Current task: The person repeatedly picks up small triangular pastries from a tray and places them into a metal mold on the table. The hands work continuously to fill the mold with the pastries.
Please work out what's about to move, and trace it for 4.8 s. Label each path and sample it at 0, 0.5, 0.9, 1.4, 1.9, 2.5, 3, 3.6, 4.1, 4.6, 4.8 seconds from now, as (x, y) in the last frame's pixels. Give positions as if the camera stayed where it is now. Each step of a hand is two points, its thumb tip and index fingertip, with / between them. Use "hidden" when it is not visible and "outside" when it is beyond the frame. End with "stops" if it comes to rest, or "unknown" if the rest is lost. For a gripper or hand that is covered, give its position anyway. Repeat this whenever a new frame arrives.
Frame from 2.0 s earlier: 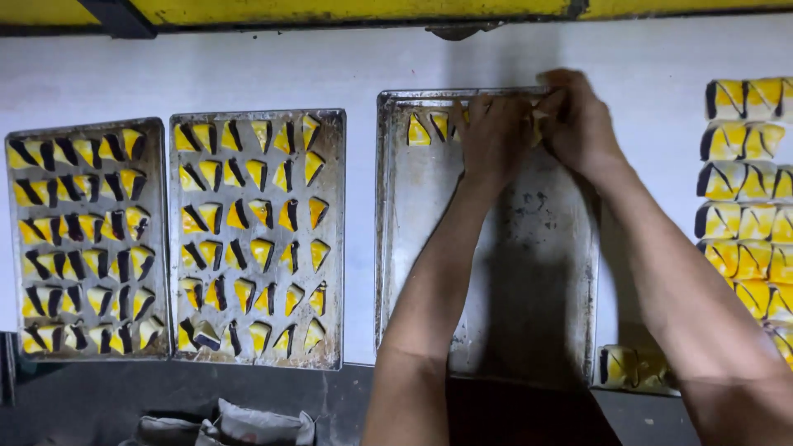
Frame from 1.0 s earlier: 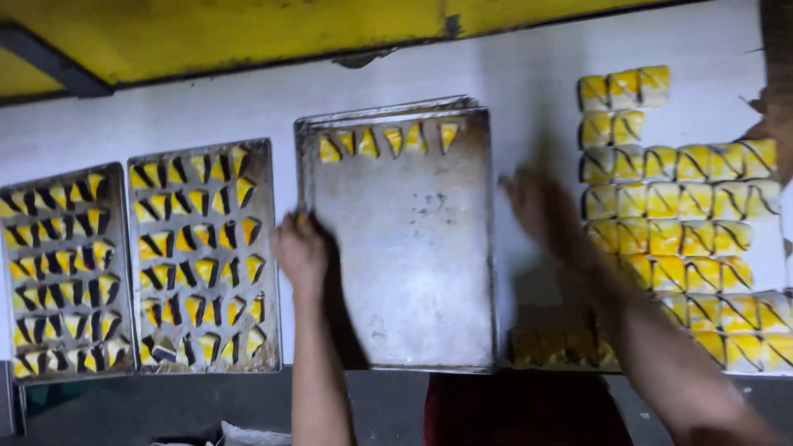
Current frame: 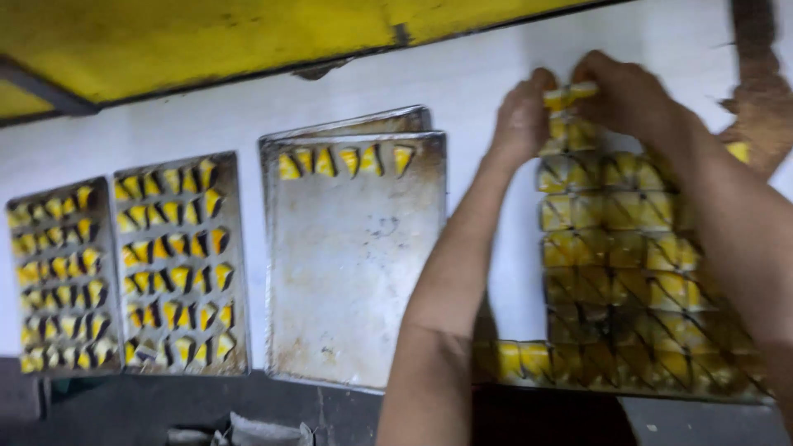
bunch of yellow triangular pastries: (570, 95) (369, 220) (324, 189) (345, 203) (368, 192) (354, 206) stops
bunch of yellow triangular pastries: (570, 133) (570, 133) (570, 133) (570, 133) (570, 133) (570, 133) (570, 133) (570, 133) (559, 142) (357, 264) (307, 242)
left hand: (533, 113)/(551, 87) (329, 234)/(326, 217) (276, 211)/(273, 193) (301, 215)/(300, 198) (345, 203)/(348, 191) (291, 203)/(295, 189) (313, 215)/(307, 204) (452, 172)/(456, 145) (528, 158)/(546, 134) (322, 274)/(323, 261) (283, 255)/(280, 242)
right hand: (576, 110)/(578, 81) (350, 224)/(348, 210) (295, 201)/(300, 185) (320, 210)/(321, 189) (362, 210)/(368, 168) (387, 215)/(385, 201) (414, 262)/(409, 250) (596, 164)/(591, 131) (562, 155)/(561, 134) (343, 277)/(345, 255) (296, 250)/(302, 234)

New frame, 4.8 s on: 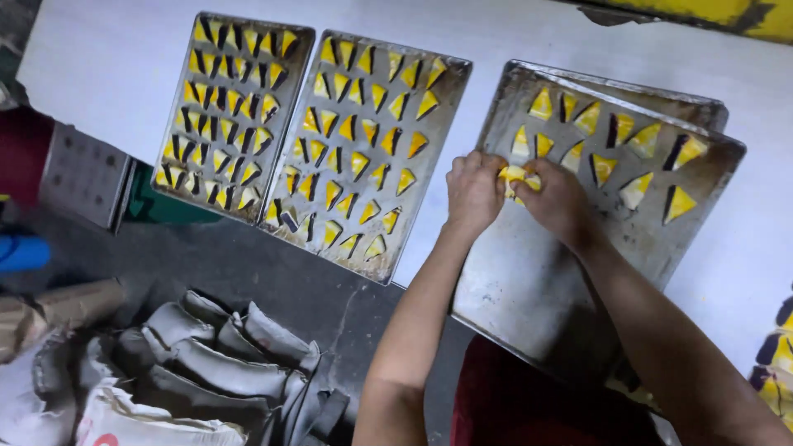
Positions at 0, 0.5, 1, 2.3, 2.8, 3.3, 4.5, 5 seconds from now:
bunch of yellow triangular pastries: (518, 180) (534, 187) (543, 186) (535, 187) stops
pair of yellow triangular pastries: hidden hidden hidden outside outside hidden (635, 230) (617, 226)
left hand: (504, 182)/(507, 167) (525, 178)/(534, 165) (511, 173)/(517, 158) (709, 225)/(711, 206) (673, 248)/(679, 233) (540, 237)/(548, 222) (670, 235)/(704, 203) outside
right hand: (517, 183)/(525, 169) (540, 187)/(544, 176) (575, 198)/(580, 177) outside outside unknown

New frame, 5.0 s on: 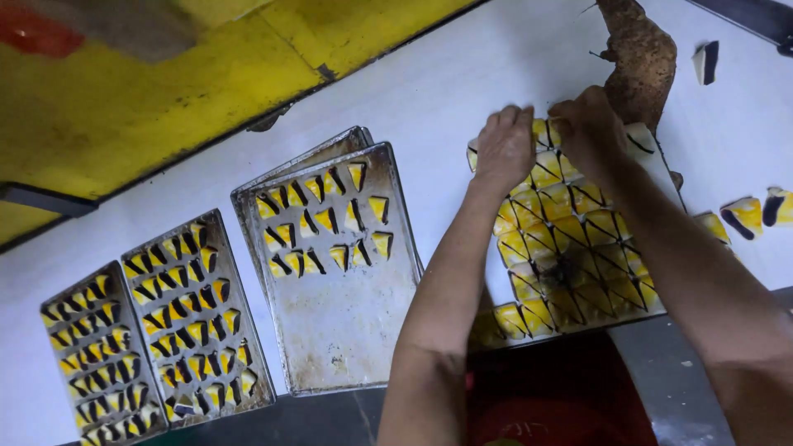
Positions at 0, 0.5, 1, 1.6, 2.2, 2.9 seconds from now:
bunch of yellow triangular pastries: (520, 140) (494, 147) (437, 212) (291, 302) (309, 291) (333, 289)
left hand: (530, 138)/(530, 106) (474, 159)/(474, 137) (401, 233)/(390, 214) (266, 315)/(263, 303) (285, 309)/(280, 297) (351, 299)/(344, 284)
right hand: (555, 120)/(553, 111) (508, 155)/(499, 130) (463, 232)/(446, 196) (279, 314)/(289, 291) (314, 306)/(321, 285) (365, 290)/(364, 270)

